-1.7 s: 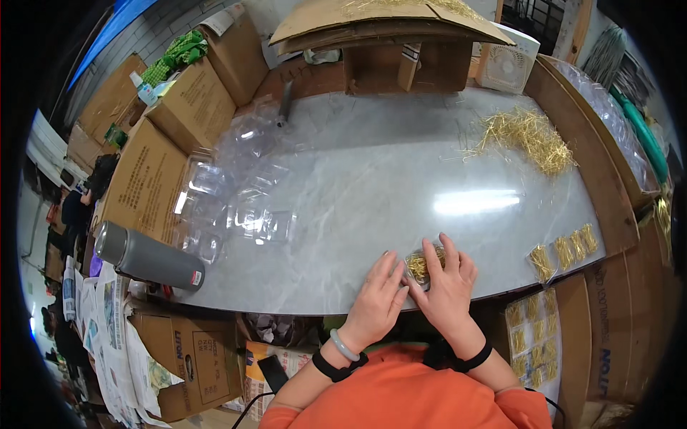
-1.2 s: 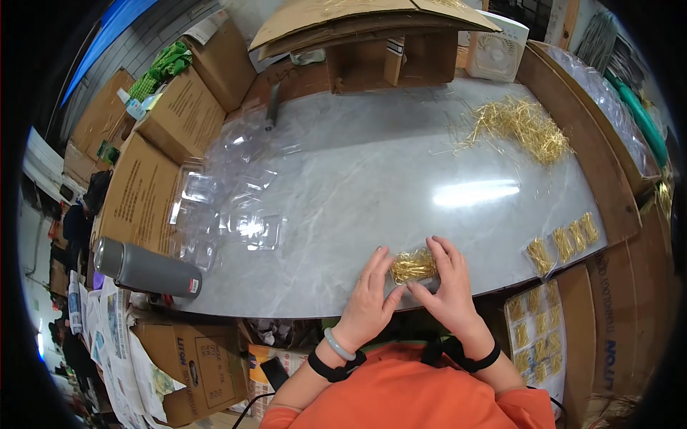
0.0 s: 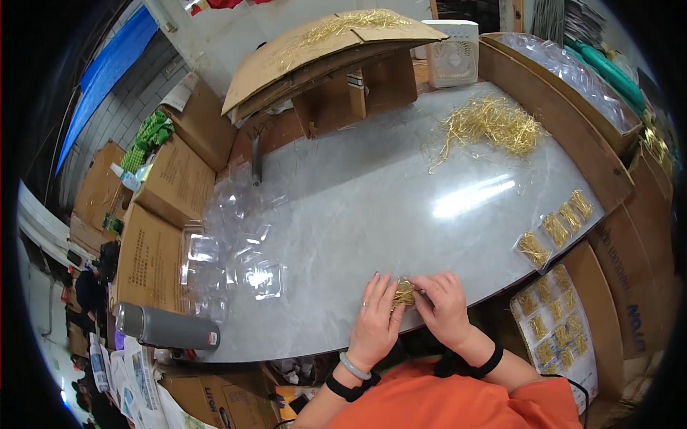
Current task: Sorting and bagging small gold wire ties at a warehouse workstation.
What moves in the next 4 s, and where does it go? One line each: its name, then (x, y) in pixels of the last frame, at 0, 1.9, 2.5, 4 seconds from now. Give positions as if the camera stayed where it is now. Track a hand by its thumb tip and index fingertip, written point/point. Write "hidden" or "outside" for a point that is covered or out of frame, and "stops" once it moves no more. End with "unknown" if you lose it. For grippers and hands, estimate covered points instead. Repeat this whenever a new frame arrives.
left hand: (401, 306)/(394, 281) (409, 321)/(377, 271) (412, 321)/(392, 275) (402, 307)/(392, 279)
right hand: (416, 295)/(414, 279) (393, 306)/(404, 278) (404, 307)/(405, 280) (410, 299)/(404, 272)

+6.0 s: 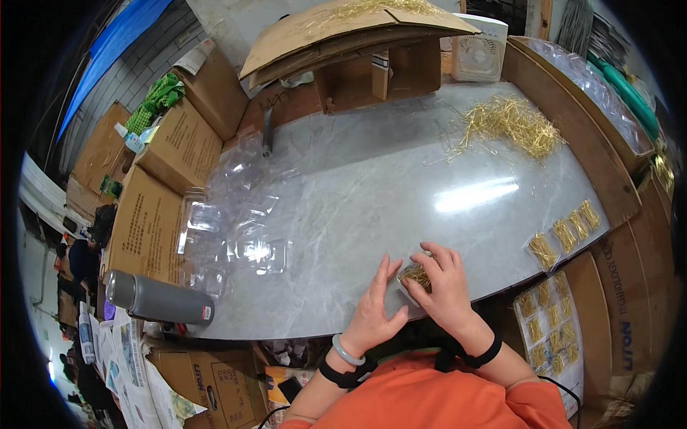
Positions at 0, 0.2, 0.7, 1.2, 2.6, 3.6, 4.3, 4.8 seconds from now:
left hand: (405, 307)/(384, 253) (400, 310)/(388, 255) (401, 304)/(393, 265) (420, 306)/(414, 275) (419, 293)/(415, 264) (412, 293)/(405, 260) (416, 307)/(396, 256) (420, 296)/(408, 260)
right hand: (406, 283)/(415, 256) (402, 300)/(411, 262) (416, 282)/(421, 250) (415, 292)/(421, 250) (436, 268)/(437, 263) (420, 286)/(417, 261) (407, 286)/(406, 254) (432, 267)/(428, 242)

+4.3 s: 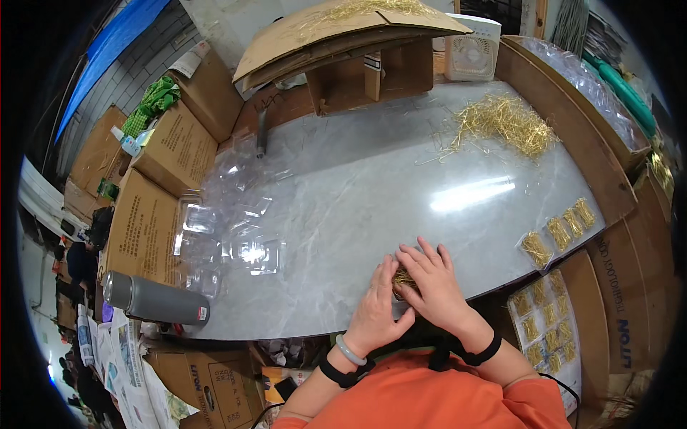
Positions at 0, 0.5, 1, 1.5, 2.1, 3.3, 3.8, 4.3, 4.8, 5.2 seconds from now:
clear plastic clamshell box of gold wire ties: (406, 279) (410, 279) (404, 281) (407, 281) (418, 271) (418, 280) (408, 278) stops
left hand: (410, 306)/(388, 255) (413, 295)/(400, 259) (408, 298)/(380, 252) (419, 292)/(387, 250) (418, 292)/(409, 265) (418, 296)/(400, 257) (410, 301)/(384, 250) (410, 299)/(381, 250) stops
right hand: (400, 285)/(399, 253) (425, 266)/(421, 241) (407, 283)/(404, 276) (418, 272)/(413, 266) (455, 252)/(456, 247) (420, 282)/(422, 260) (414, 265)/(404, 254) (407, 266)/(400, 256) (408, 268)/(405, 260) (428, 255)/(426, 249)

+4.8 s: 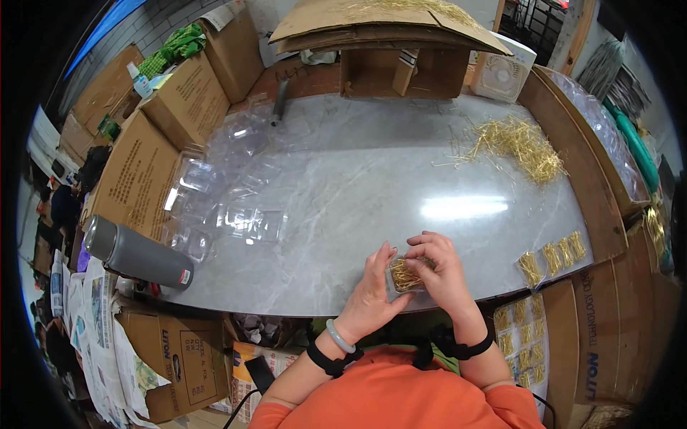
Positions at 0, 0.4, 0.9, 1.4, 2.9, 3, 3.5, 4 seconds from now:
left hand: (407, 295)/(384, 240) (409, 296)/(384, 240) (408, 292)/(400, 249) (412, 294)/(409, 257) (403, 310)/(389, 260) (404, 312)/(395, 263) (411, 291)/(404, 249) (411, 287)/(410, 256)
right hand: (409, 263)/(408, 255) (431, 255)/(430, 248) (423, 277)/(431, 248) (427, 285)/(440, 256) (397, 279)/(413, 241) (408, 279)/(423, 238) (438, 264)/(440, 235) (430, 274)/(437, 245)

